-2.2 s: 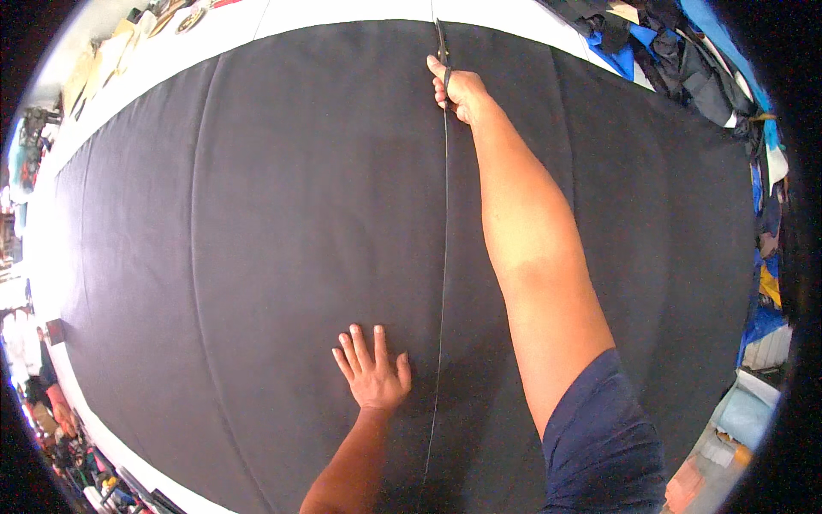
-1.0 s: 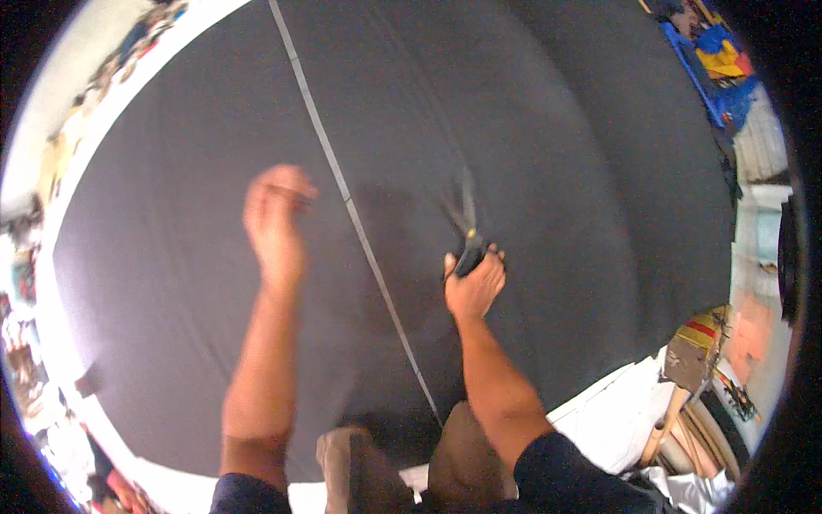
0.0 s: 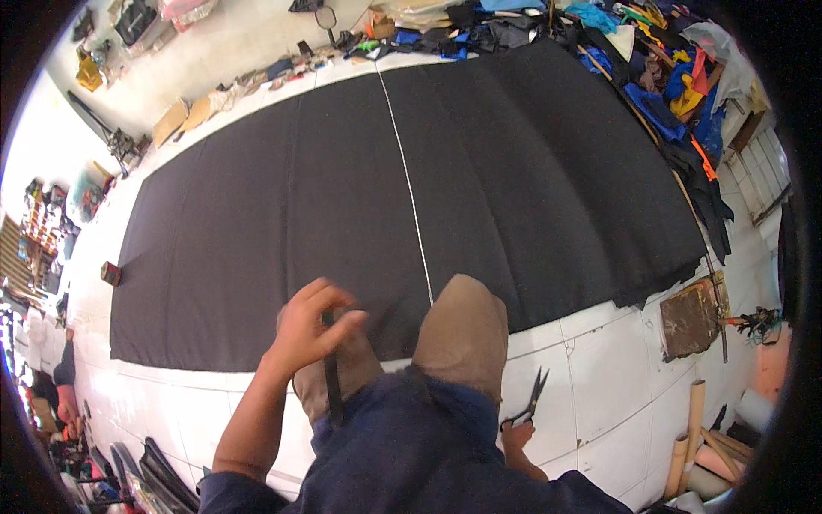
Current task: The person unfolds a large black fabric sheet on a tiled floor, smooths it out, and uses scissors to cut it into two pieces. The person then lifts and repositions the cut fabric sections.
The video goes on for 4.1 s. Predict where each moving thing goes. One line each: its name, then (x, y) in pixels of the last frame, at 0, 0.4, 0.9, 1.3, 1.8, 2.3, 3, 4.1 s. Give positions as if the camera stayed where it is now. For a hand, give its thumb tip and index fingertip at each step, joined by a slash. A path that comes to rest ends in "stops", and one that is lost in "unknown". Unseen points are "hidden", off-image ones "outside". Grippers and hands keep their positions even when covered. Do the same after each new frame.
large black fabric sheet: (539, 186) (539, 186) (538, 196) (558, 152) (556, 96) (571, 49) (509, 21) (211, 59)
left hand: (362, 322)/(349, 307) (320, 346)/(295, 318) (324, 390)/(303, 351) (356, 432)/(330, 410) (511, 97)/(508, 109) (573, 34)/(575, 47) (387, 9)/(393, 15) (170, 90)/(174, 93)
right hand: (505, 422)/(527, 422) (506, 352)/(509, 352) (492, 302)/(495, 316) (607, 240)/(591, 262) (645, 168)/(638, 162) (593, 48)/(598, 54) outside (94, 262)/(103, 277)

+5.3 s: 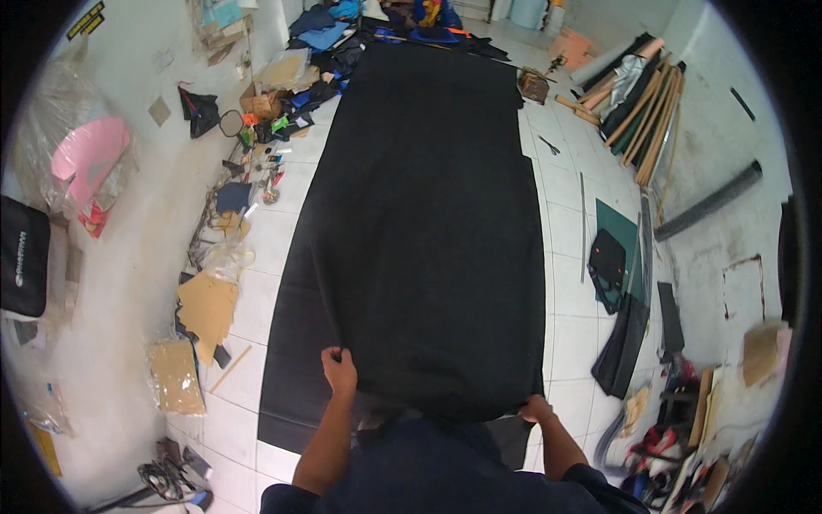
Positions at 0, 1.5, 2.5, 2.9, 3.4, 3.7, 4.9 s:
large black fabric sheet: (430, 244) (465, 383) (444, 385) (428, 374) (427, 385) (411, 396) (402, 398)
left hand: (344, 350)/(337, 350) outside (343, 426)/(338, 428) (355, 413)/(351, 412) (319, 438)/(309, 434) (311, 445)/(297, 440) (279, 429)/(279, 424)
right hand: (521, 411)/(527, 407) outside (486, 442)/(487, 438) (515, 451)/(520, 446) (492, 457)/(497, 452) stops

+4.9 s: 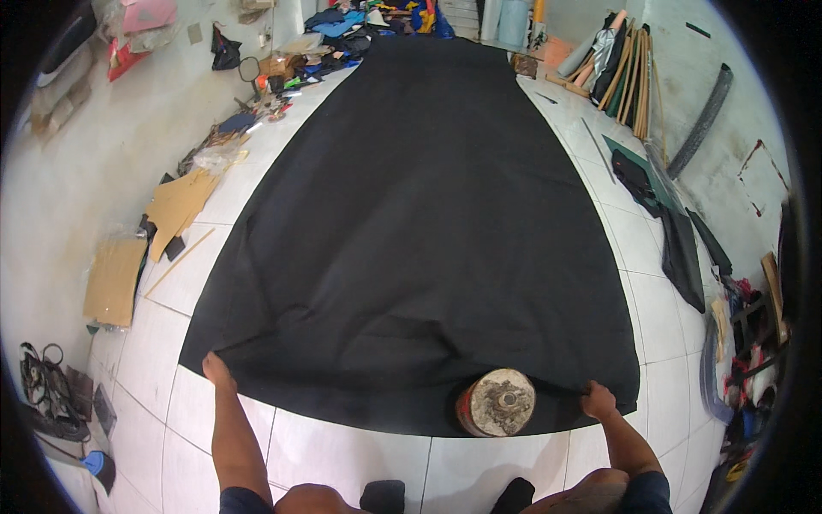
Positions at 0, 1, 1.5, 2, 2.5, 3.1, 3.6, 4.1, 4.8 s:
large black fabric sheet: (424, 225) (413, 225) (419, 220) (449, 213) (456, 218) (426, 306) (464, 302) (517, 288) (516, 280)
worn red tin can: (496, 403) (496, 403) (496, 403) (496, 403) (492, 402) (482, 458) (478, 468) (468, 468) (468, 468)
left hand: (208, 352)/(211, 347) (173, 349)/(177, 350) (165, 333)/(171, 335) (312, 366)/(313, 372) (343, 372)/(345, 379) (334, 384)/(337, 391) (330, 388)/(330, 390) (303, 373)/(307, 381) (245, 332)/(245, 328)
right hand: (581, 396)/(587, 387) (581, 400)/(587, 391) (572, 401)/(575, 395) (573, 393)/(575, 387) (493, 409)/(498, 385) (489, 464)/(500, 449) (481, 483)/(482, 463) (613, 400)/(607, 413) (683, 331)/(693, 329)

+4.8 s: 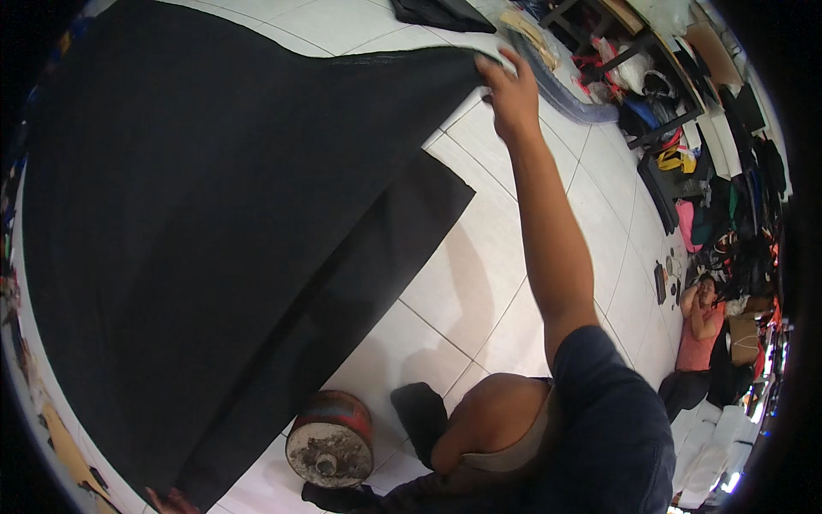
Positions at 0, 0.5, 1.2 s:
large black fabric sheet: (205, 206) (218, 222) (218, 237)
left hand: (152, 484)/(152, 475) (205, 465)/(210, 462) (204, 473)/(211, 467)
right hand: (470, 69)/(489, 56) (466, 196)/(481, 189) (469, 200)/(487, 191)

